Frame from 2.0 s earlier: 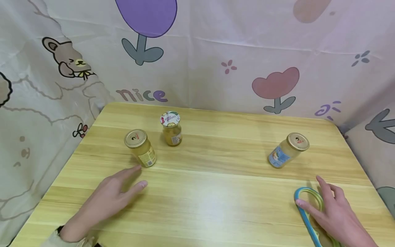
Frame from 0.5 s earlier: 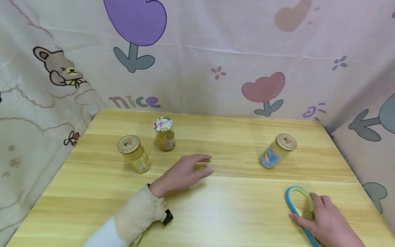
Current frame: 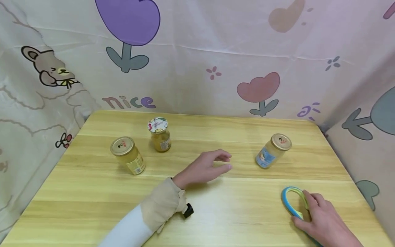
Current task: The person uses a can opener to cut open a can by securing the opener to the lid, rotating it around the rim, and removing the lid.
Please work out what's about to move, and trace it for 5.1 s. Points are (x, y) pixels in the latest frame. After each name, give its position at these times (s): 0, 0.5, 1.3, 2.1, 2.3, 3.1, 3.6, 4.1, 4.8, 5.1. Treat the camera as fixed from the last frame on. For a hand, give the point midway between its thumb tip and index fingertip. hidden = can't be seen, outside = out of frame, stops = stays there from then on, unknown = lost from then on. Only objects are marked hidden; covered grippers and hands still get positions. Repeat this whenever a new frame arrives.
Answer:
blue and green jar opener: (307, 217) (312, 218) (314, 217) (318, 215) (318, 215) (318, 208) (321, 196) (320, 181) (310, 177) (307, 178)
glass jar with blue label: (272, 152) (272, 152) (272, 152) (276, 149) (276, 149) (274, 154) (273, 158) (272, 166) (271, 173) (271, 175)
gold metal jar lid: (281, 141) (281, 141) (281, 141) (280, 141) (281, 141) (280, 148) (280, 152) (278, 161) (278, 168) (279, 169)
left hand: (229, 163) (247, 159) (270, 152) (283, 145) (283, 146) (281, 156) (282, 162) (281, 171) (281, 180) (279, 180)
right hand: (296, 206) (299, 209) (300, 207) (299, 205) (298, 205) (303, 196) (307, 184) (300, 169) (286, 168) (282, 169)

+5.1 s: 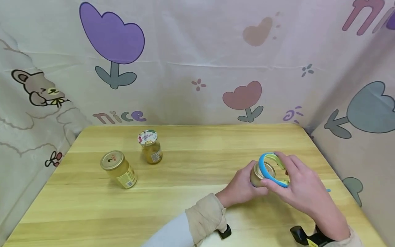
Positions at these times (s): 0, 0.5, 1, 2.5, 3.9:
blue and green jar opener: (289, 177) (286, 178) (283, 180) stops
right hand: (267, 170) (264, 172) (262, 173) stops

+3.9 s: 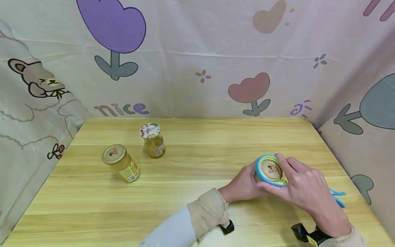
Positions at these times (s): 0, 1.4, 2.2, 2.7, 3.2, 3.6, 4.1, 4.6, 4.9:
blue and green jar opener: (290, 178) (290, 179) (294, 179) (295, 179) (297, 177) (297, 175) (296, 173) (305, 174) (317, 174)
glass jar with blue label: (262, 175) (264, 179) (265, 183) (266, 184) (265, 184) (265, 185) (265, 183) (266, 183) (268, 182)
gold metal jar lid: (271, 169) (273, 173) (275, 177) (275, 178) (275, 178) (273, 178) (270, 176) (277, 177) (288, 177)
left hand: (273, 178) (274, 182) (276, 190) (276, 190) (276, 190) (275, 190) (274, 191) (277, 190) (277, 190)
right hand: (266, 173) (267, 178) (270, 182) (269, 183) (269, 183) (268, 183) (265, 181) (271, 181) (284, 179)

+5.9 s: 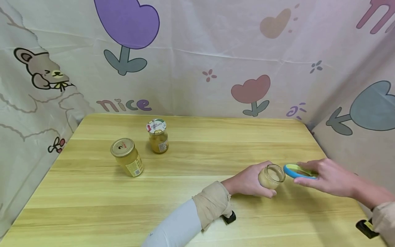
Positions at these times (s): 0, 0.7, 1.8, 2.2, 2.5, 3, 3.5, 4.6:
blue and green jar opener: (314, 174) hidden (298, 213) (298, 213) (298, 213) (300, 210) (301, 210) (302, 218)
gold metal jar lid: (302, 173) hidden (278, 210) (279, 210) (280, 210) (282, 209) (283, 207) (275, 204)

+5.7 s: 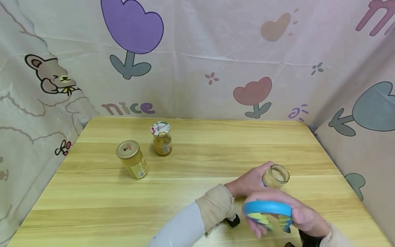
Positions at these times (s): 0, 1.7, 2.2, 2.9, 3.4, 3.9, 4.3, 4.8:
blue and green jar opener: (269, 215) (277, 172) (267, 169) (272, 169) (262, 170) (260, 169) (256, 171) (254, 171)
glass jar with blue label: (275, 178) hidden hidden (280, 204) stops
right hand: (265, 217) (287, 166) (264, 170) (266, 166) (257, 168) (251, 165) (246, 167) (243, 168)

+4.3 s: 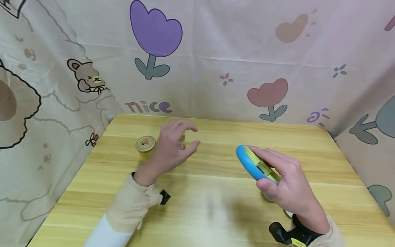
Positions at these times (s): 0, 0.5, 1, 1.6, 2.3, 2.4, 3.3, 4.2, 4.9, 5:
gold-lidded jar with yellow label: (147, 150) (147, 150) (147, 150) (153, 152) (154, 153) (155, 153) (160, 155) (164, 157) (173, 160) (174, 160)
left hand: (194, 137) (163, 141) (148, 134) (154, 146) (154, 146) (154, 146) (161, 156) (166, 157) (174, 159) (175, 159)
right hand: (250, 164) (247, 165) (246, 166) (248, 168) (249, 170) (249, 170) (251, 173) (257, 171) stops

